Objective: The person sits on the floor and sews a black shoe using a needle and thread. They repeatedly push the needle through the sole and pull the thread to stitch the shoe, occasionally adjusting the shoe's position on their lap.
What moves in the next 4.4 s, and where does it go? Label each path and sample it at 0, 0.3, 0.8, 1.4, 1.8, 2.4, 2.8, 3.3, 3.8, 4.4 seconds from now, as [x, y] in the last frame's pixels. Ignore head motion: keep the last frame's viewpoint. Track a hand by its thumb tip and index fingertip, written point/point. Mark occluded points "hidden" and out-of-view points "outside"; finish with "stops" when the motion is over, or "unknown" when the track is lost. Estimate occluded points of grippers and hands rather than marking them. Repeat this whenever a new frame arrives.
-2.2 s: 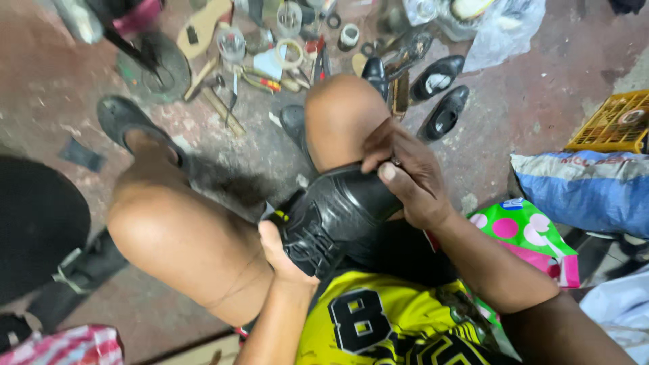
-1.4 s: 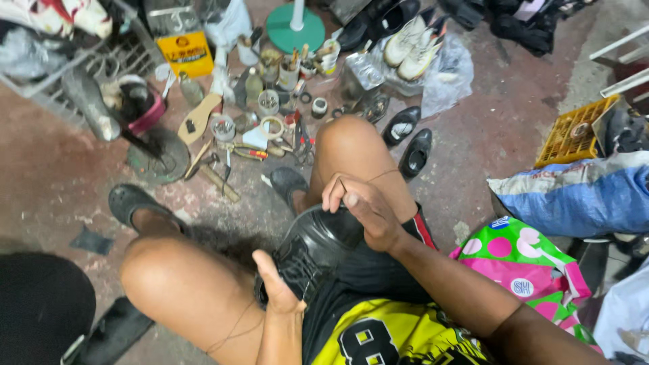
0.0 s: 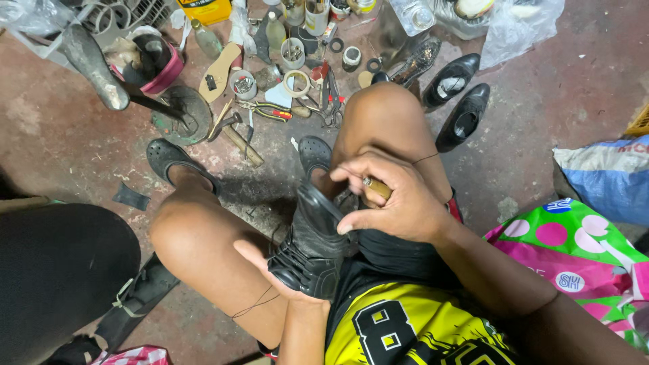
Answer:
black lace-up shoe: [312, 243] [313, 250] [312, 252] [312, 251] [313, 253] [331, 216] [315, 236] [309, 235] [306, 238] [310, 234]
wooden-handled stitching awl: [375, 187] [373, 196] [374, 190] [372, 193] [379, 195] [399, 176] [345, 172] [357, 178] [312, 226] [322, 218]
black sewing thread: [421, 159] [390, 166] [330, 184] [323, 206] [332, 203] [352, 213] [401, 160] [357, 191] [400, 161] [409, 156]
left hand: [239, 240]/[317, 191] [239, 252]/[313, 200] [242, 252]/[306, 204] [238, 251]/[311, 204] [256, 266]/[301, 246] [356, 214]/[294, 171] [308, 237]/[289, 176] [302, 237]/[286, 175] [311, 244]/[289, 184] [313, 245]/[292, 182]
right hand: [343, 228]/[342, 188] [341, 220]/[334, 204] [348, 206]/[335, 182] [354, 203]/[355, 196] [366, 208]/[356, 205] [380, 185]/[380, 192] [340, 178]/[345, 199] [362, 164]/[350, 170] [336, 220]/[319, 216] [339, 210]/[330, 208]

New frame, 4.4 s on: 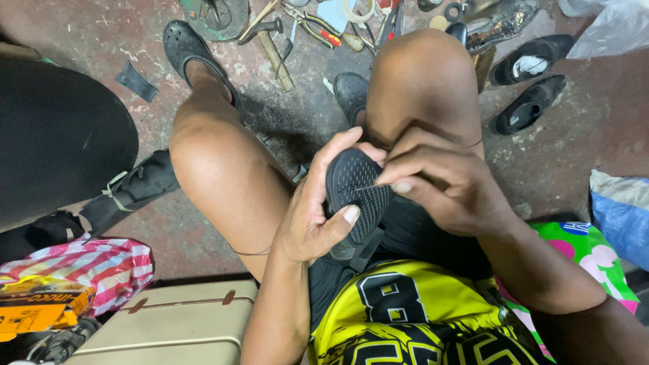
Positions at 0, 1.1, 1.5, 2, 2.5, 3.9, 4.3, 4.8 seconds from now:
black lace-up shoe: [357, 201] [350, 201] [351, 203] [367, 203] [399, 219] [426, 187] [414, 188] [408, 195]
wooden-handled stitching awl: [373, 187] [361, 187] [576, 128] [526, 155] [483, 177] hidden hidden hidden
black sewing thread: [472, 144] [461, 146] [445, 149] [256, 249] hidden [253, 277] [282, 257] hidden
left hand: [360, 214]/[350, 137] [357, 209]/[341, 134] [357, 208]/[342, 134] [385, 221]/[360, 128] [356, 234]/[312, 163] [312, 259]/[297, 267] [345, 222]/[365, 205] [329, 204]/[388, 163]
right hand: [394, 183]/[385, 179] [375, 185]/[372, 179] [575, 119]/[569, 114] [578, 105]/[603, 87] [436, 184]/[477, 166] [539, 129]/[522, 120] [503, 138]/[483, 122] [496, 165]/[454, 156]

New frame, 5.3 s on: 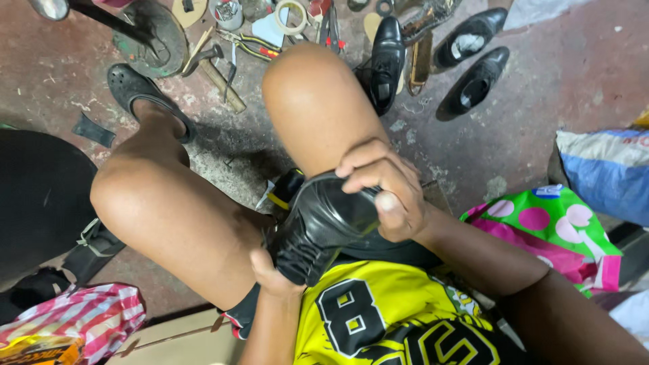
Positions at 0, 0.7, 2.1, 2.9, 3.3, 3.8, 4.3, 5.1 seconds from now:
black lace-up shoe: [319, 225] [311, 227] [285, 247] [288, 245] [301, 228] [303, 212] [300, 215] [302, 208]
wooden-handled stitching awl: hidden hidden hidden [280, 291] [301, 266] hidden hidden hidden
black sewing thread: hidden [377, 148] hidden [391, 181] [396, 181] [379, 186] [382, 179] [388, 166]
left hand: [251, 250]/[303, 197] [237, 241]/[314, 185] [270, 248]/[297, 188] [281, 253]/[310, 182] [276, 263]/[298, 192] [325, 240]/[324, 228] [334, 230]/[339, 221] [332, 239]/[325, 209]
right hand: [382, 190]/[353, 180] [366, 191]/[341, 183] [417, 226]/[394, 215] [314, 289]/[285, 284] [350, 269]/[308, 262] [374, 245]/[329, 227] [384, 223]/[349, 204] [374, 198]/[365, 187]

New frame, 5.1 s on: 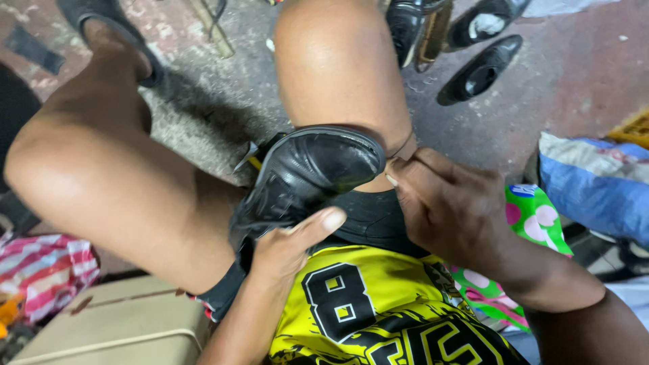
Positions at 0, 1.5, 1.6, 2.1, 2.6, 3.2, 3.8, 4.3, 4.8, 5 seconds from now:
black lace-up shoe: [304, 180] [266, 158] [269, 156] [273, 148] [278, 187] [293, 183] [310, 181] [318, 175] stops
black sewing thread: [404, 144] [356, 153] [357, 152] [375, 146] hidden hidden hidden [203, 248] [195, 261] [191, 267]
left hand: [336, 219]/[328, 184] [297, 149]/[309, 142] [300, 148]/[312, 139] [308, 156]/[327, 139] [259, 204]/[290, 165] [249, 211]/[277, 180] [102, 306]/[98, 303] [172, 274]/[175, 275] [201, 280]/[202, 263] [265, 240]/[258, 236]
right hand: [398, 181]/[392, 167] [316, 193]/[313, 187] [316, 191]/[312, 186] [331, 181]/[327, 173] [368, 177]/[361, 167] [380, 167]/[379, 164] [401, 156]/[403, 163] [410, 152]/[412, 158] stops

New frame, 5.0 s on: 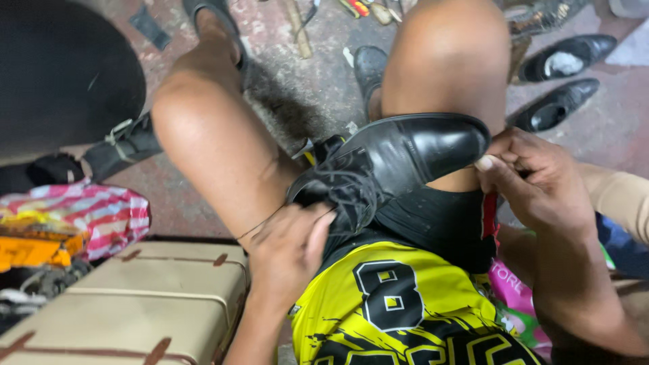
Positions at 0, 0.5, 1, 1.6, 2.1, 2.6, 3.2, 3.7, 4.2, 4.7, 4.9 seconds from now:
black lace-up shoe: [385, 167] [378, 170] [374, 161] [366, 162] [365, 168] [370, 165] [367, 166] [370, 152] [360, 158] [341, 169] [337, 170]
wooden-handled stitching awl: hidden hidden [517, 157] [473, 147] [499, 139] [487, 144] [482, 143] [479, 143] [472, 141] [491, 141] [502, 136]
black sewing thread: [259, 225] hidden hidden hidden hidden hidden hidden hidden hidden [462, 145] [466, 144]
left hand: [328, 215]/[322, 210] [296, 224]/[306, 223] [354, 193]/[366, 173] [348, 207]/[360, 183] [349, 213]/[360, 191] [352, 203]/[365, 171] [348, 207]/[359, 186] [348, 193]/[365, 160] [326, 194]/[332, 160] [313, 186]/[316, 164] [308, 188]/[312, 170]
right hand: [482, 160]/[484, 169] [480, 163]/[482, 164] [488, 162]/[477, 156] [495, 145]/[484, 141] [489, 147]/[484, 130] [477, 150]/[486, 132] [476, 152]/[487, 132] [465, 152]/[484, 128] [467, 155]/[482, 131] [450, 163]/[508, 142] [450, 163]/[523, 142]

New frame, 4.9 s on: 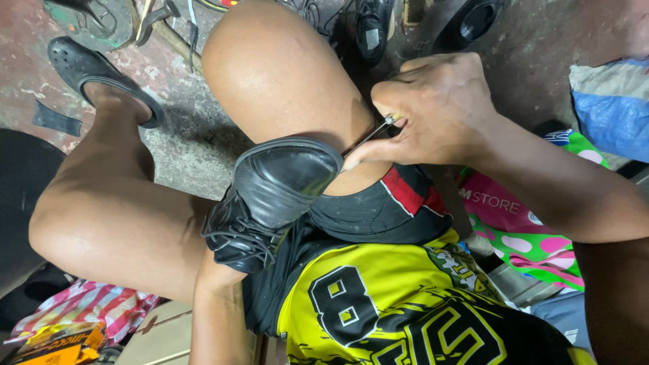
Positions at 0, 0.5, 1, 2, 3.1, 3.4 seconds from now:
black lace-up shoe: [270, 201] [268, 200] [246, 200] [280, 179] stops
wooden-handled stitching awl: [391, 120] [436, 108] [389, 166] hidden [416, 187] [422, 205]
black sewing thread: [360, 142] [361, 146] [355, 158] [337, 167] hidden hidden
left hand: [258, 223]/[257, 203] [197, 267]/[187, 247] [349, 176]/[348, 170] [246, 193]/[231, 168] [261, 163]/[257, 135] [278, 197]/[274, 156]
right hand: [354, 166]/[414, 119] [393, 149]/[458, 108] [378, 207]/[392, 165] outside [371, 215]/[364, 207] [381, 232]/[374, 218]

